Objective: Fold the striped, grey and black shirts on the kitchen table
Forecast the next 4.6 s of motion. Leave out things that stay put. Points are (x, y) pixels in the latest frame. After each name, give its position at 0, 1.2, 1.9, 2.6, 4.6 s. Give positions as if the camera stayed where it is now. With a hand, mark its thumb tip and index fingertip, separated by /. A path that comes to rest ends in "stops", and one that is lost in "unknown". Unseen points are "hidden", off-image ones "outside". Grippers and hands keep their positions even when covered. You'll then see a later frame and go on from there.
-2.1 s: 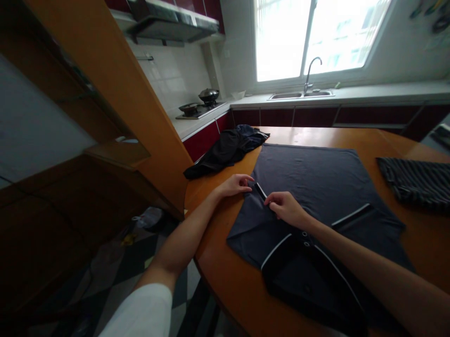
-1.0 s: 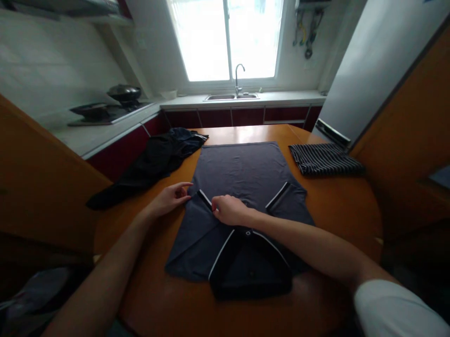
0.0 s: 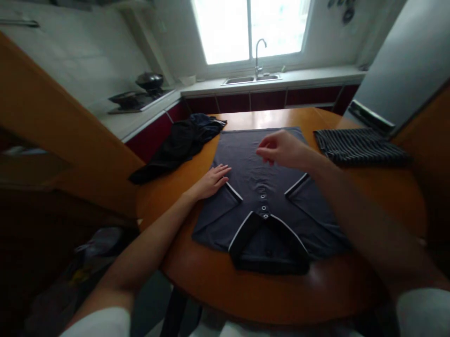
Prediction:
right hand: (255, 153)/(258, 158) (239, 195)/(236, 197) (201, 266)/(186, 236) (195, 280)/(187, 258) (237, 193)/(234, 190)

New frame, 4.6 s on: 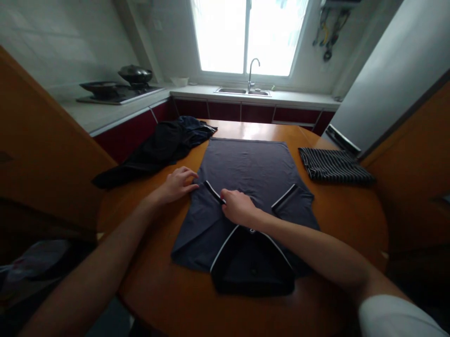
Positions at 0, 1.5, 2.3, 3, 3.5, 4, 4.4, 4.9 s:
right hand: (226, 204)/(222, 200) (180, 294)/(173, 270) (180, 295)/(164, 274) (192, 243)/(197, 216) (188, 240)/(193, 221) (297, 169)/(291, 168) (306, 174)/(301, 175) (301, 177)/(296, 178)

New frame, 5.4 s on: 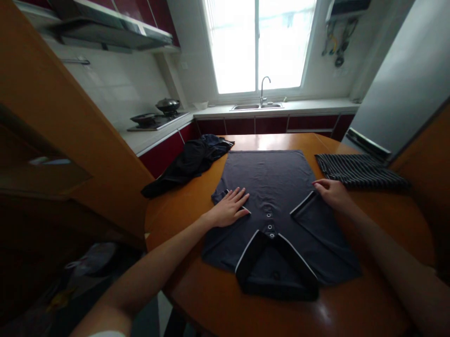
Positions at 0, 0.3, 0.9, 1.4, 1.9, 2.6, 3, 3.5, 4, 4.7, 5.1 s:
left hand: (248, 211)/(250, 196) (222, 186)/(222, 182) (213, 195)/(211, 197) (238, 196)/(234, 184) (242, 200)/(244, 188) unknown
right hand: (315, 184)/(311, 185) (317, 183)/(312, 184) (317, 184)/(312, 185) (317, 183)/(313, 184) (317, 182)/(310, 179) (283, 206)/(286, 189) (287, 196)/(289, 183) (284, 203)/(285, 190) (356, 164)/(344, 165) (346, 171)/(335, 172) (346, 169)/(336, 171)

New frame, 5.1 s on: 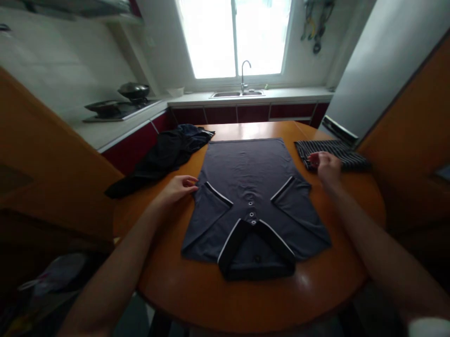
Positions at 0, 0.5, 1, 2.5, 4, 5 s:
left hand: (201, 189)/(199, 183) (200, 187)/(198, 182) (203, 186)/(202, 181) (206, 181)/(204, 176) (239, 292)/(249, 235) (229, 234)/(232, 238)
right hand: (321, 154)/(312, 157) (320, 151)/(311, 156) (314, 156)/(306, 160) (306, 160)/(300, 164) (277, 288)/(264, 236) (278, 234)/(280, 241)

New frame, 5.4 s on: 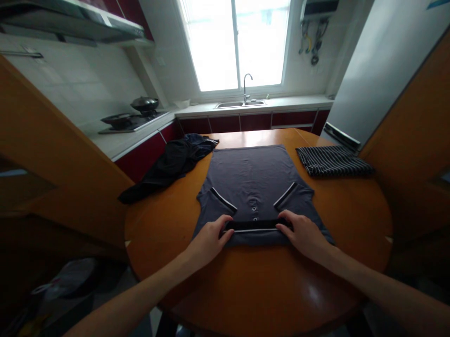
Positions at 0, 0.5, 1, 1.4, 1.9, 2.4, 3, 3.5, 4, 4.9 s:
left hand: (233, 229)/(234, 223) (262, 264)/(264, 227) (240, 260)/(245, 228) (244, 296)/(253, 255) (211, 261)/(213, 229) (198, 251)/(200, 251) (205, 248)/(213, 232) (223, 266)/(225, 232) (250, 257)/(259, 229) (218, 243)/(231, 221)
right hand: (279, 224)/(278, 220) (266, 250)/(255, 223) (283, 253)/(275, 223) (289, 254)/(287, 222) (275, 256)/(265, 228) (275, 256)/(265, 227) unknown

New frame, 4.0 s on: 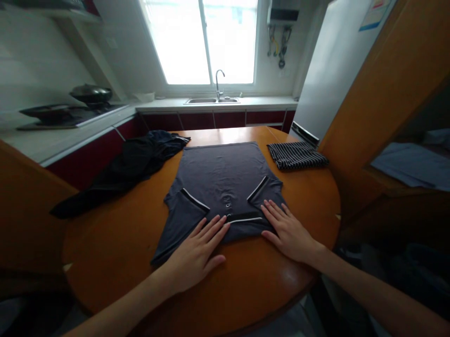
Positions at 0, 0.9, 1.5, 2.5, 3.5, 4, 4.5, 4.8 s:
grey polo shirt: (226, 193) (226, 193) (226, 193) (227, 194) (226, 196) (227, 211) (228, 193) (227, 186)
left hand: (224, 255)/(232, 225) (188, 247)/(202, 222) (154, 239)/(170, 212) (155, 265)/(178, 255) (156, 262)/(172, 256) (137, 291)/(155, 285) (163, 201)/(164, 206) (179, 187)/(177, 195)
right hand: (263, 232)/(259, 205) (262, 239)/(252, 213) (267, 229)/(258, 206) (289, 235)/(275, 227) (298, 229)/(283, 228) (313, 238)/(297, 235) (278, 182)/(285, 190) (263, 175)/(268, 182)

